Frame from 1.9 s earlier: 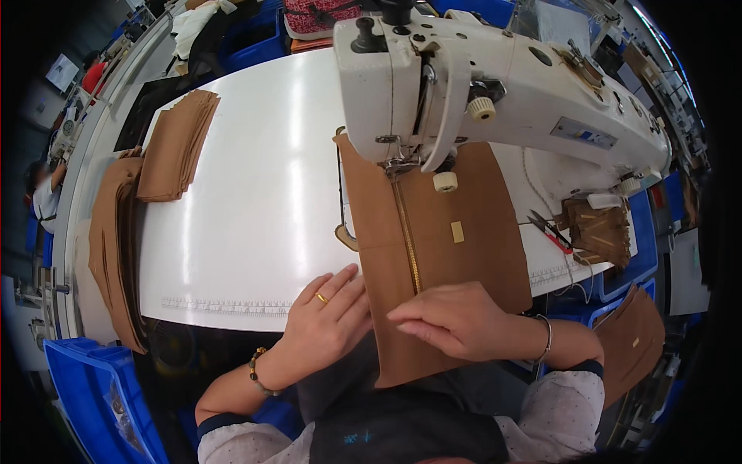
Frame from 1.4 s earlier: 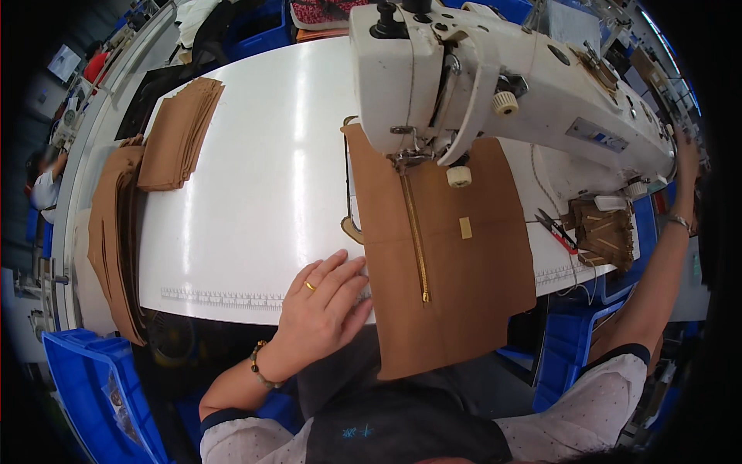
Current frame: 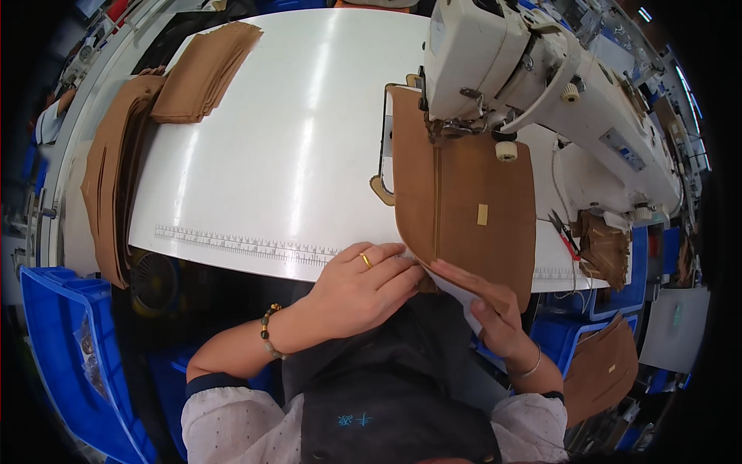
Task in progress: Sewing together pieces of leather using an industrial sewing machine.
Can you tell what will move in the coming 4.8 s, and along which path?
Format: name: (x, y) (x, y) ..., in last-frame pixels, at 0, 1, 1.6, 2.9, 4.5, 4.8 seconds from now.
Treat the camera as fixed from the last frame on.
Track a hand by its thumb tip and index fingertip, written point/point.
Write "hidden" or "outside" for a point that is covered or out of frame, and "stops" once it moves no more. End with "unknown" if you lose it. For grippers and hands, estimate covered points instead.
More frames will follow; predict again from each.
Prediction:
large brown leather panel with gold zipper: (466, 220) (475, 213) (481, 220) (476, 232) (448, 235) (449, 229)
left hand: (407, 288)/(417, 269) (416, 287)/(424, 262) (415, 290)/(415, 280) (406, 305)/(423, 278) (391, 221)/(404, 196) (398, 234)/(407, 192)
right hand: (467, 303)/(438, 272) (558, 218)/(546, 201) (530, 229)/(516, 214) (494, 236)/(491, 211) (437, 243)/(430, 221) (431, 243)/(430, 219)

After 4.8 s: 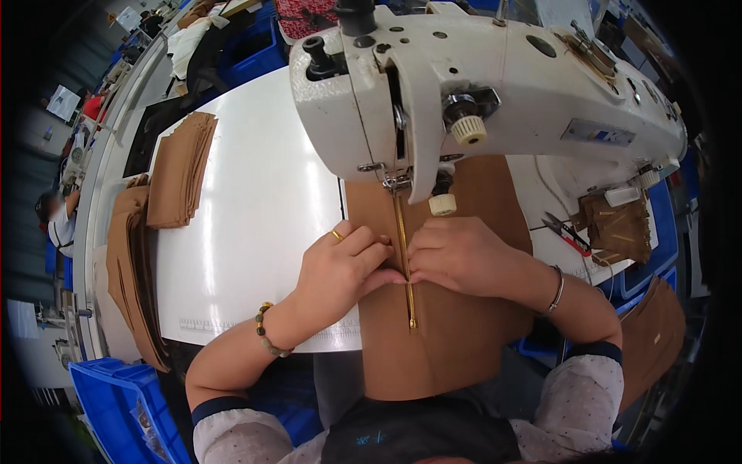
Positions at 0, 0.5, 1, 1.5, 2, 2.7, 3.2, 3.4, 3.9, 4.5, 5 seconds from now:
large brown leather panel with gold zipper: (438, 267) (437, 271) (436, 278) (439, 272) (443, 270) (441, 269) (437, 257) (438, 254) (435, 225) (433, 213) (433, 208)
left hand: (388, 286)/(385, 244) (401, 285)/(384, 214) (399, 284)/(392, 211) (402, 276)/(394, 201) (398, 272)/(382, 205) (399, 270)/(383, 210) (403, 325)/(401, 259) (403, 320)/(399, 253) (401, 275)/(388, 208) (403, 287)/(394, 239) (404, 279)/(398, 233)
right hand: (421, 286)/(414, 264) (415, 285)/(409, 224) (418, 285)/(409, 221) (419, 279)/(407, 214) (409, 270)/(399, 210) (411, 275)/(410, 219) (432, 323)/(425, 266) (432, 320)/(425, 261) (425, 277)/(419, 221) (424, 286)/(411, 240) (424, 279)/(413, 232)

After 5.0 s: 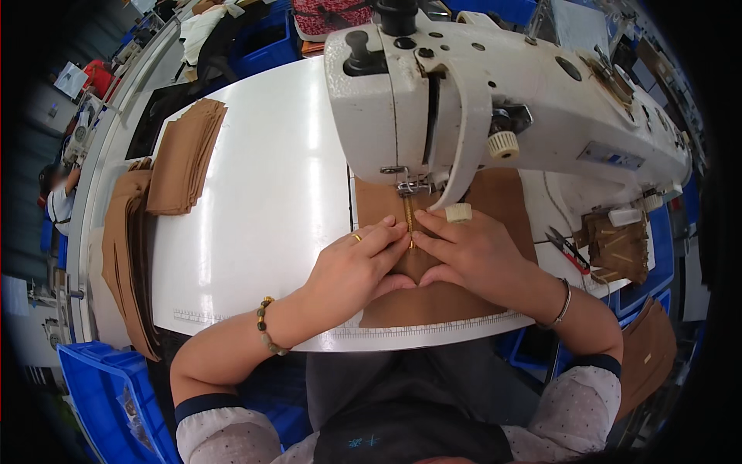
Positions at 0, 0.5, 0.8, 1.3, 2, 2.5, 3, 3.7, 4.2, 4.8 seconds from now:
large brown leather panel with gold zipper: (441, 215) (437, 189) (433, 199) (426, 200) (428, 200) (424, 198) (431, 210) (429, 208) stops
left hand: (406, 284)/(404, 237) (405, 252)/(400, 210) (375, 225)/(387, 208) (386, 239)/(384, 228) (391, 243)/(397, 231) (373, 244)/(366, 242) (400, 282)/(399, 223) (405, 276)/(400, 218) (403, 262)/(398, 206) (405, 259)/(395, 204)
right hand: (427, 284)/(419, 237) (422, 259)/(421, 208) (420, 293)/(409, 259) (448, 230)/(448, 221) (443, 232)/(440, 220) (429, 249)/(413, 225) (429, 242)/(427, 226) (419, 260)/(414, 222) (418, 249)/(414, 210) (419, 250)/(421, 216)

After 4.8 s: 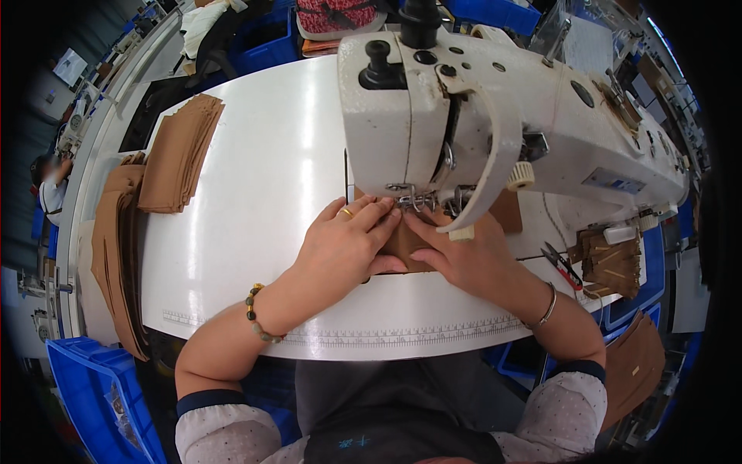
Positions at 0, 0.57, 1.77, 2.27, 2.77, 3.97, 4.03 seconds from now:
large brown leather panel with gold zipper: (429, 215) (428, 211) (454, 255) (456, 256) (456, 250) stops
left hand: (400, 269)/(392, 213) (440, 286)/(440, 230) (407, 294)/(389, 225) (407, 294)/(393, 224) (409, 284)/(395, 214) stops
right hand: (415, 260)/(418, 227) (679, 145)/(678, 145) unknown

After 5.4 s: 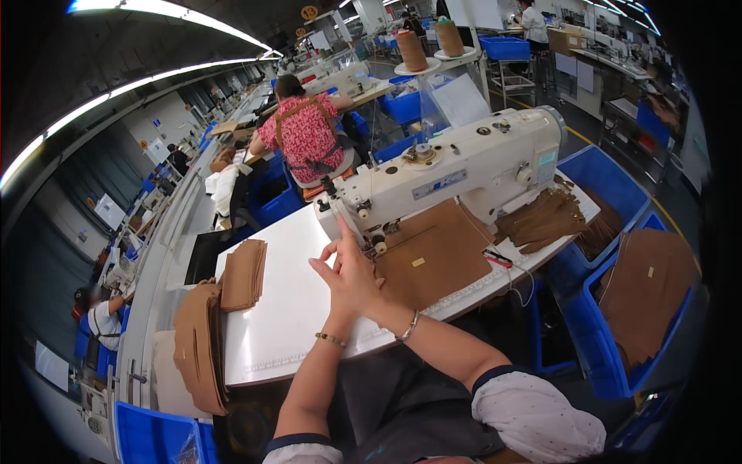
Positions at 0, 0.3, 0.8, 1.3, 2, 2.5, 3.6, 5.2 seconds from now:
large brown leather panel with gold zipper: (427, 251) (429, 251) (420, 262) (429, 294) (428, 321) (431, 332) (481, 277) (618, 269)
red-handled thread snips: (497, 258) (497, 258) (497, 258) (512, 242) (389, 282) (407, 262) hidden (459, 232)
left hand: (370, 267)/(354, 248) (370, 276)/(355, 257) (399, 327)/(381, 283) (389, 342)/(393, 320) (389, 366)/(396, 342) (390, 377)/(398, 354) (390, 389)/(372, 352) (376, 344)/(367, 320)
right hand: (311, 264)/(338, 223) (325, 284)/(334, 261) (447, 277)/(445, 263) (524, 242)/(514, 231) (406, 287)/(401, 279) (423, 268)/(415, 260) (534, 265)/(546, 259) (568, 213)/(566, 207)

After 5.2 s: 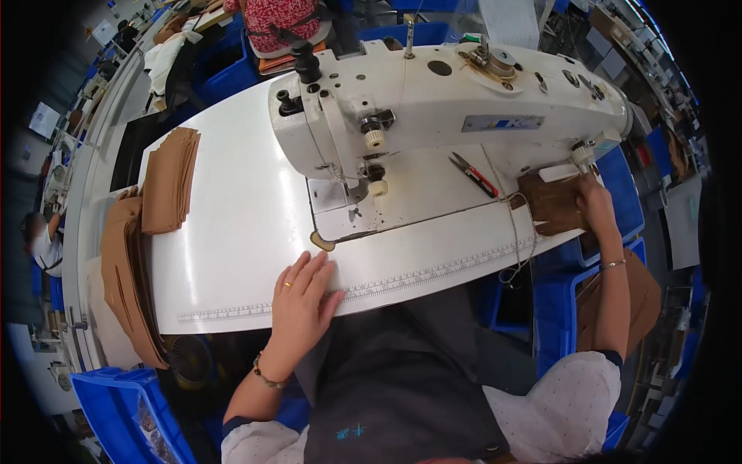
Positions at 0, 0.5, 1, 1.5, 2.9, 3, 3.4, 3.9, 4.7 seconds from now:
brown zipper strip: hidden (574, 201) (408, 261) (538, 213) (410, 271) (403, 278) (399, 244) (393, 232) (391, 274)
small brown rectangular leather piece: hidden hidden hidden hidden (243, 228) (296, 261) (351, 277) (369, 278) (368, 273)
left hand: (336, 294)/(328, 263) (372, 247)/(377, 211) (300, 229)/(291, 195) (292, 227)/(286, 197) (210, 229)/(225, 218) (263, 267)/(274, 254) (317, 282)/(310, 263) (338, 283)/(327, 273) (339, 254)/(350, 201)
right hand: (581, 196)/(581, 189) (574, 197)/(578, 187) (406, 249)/(400, 235) (549, 195)/(549, 186) (398, 249)/(402, 230) (394, 257)/(392, 236) (393, 220)/(380, 203) (394, 215)/(368, 205) (387, 255)/(367, 241)

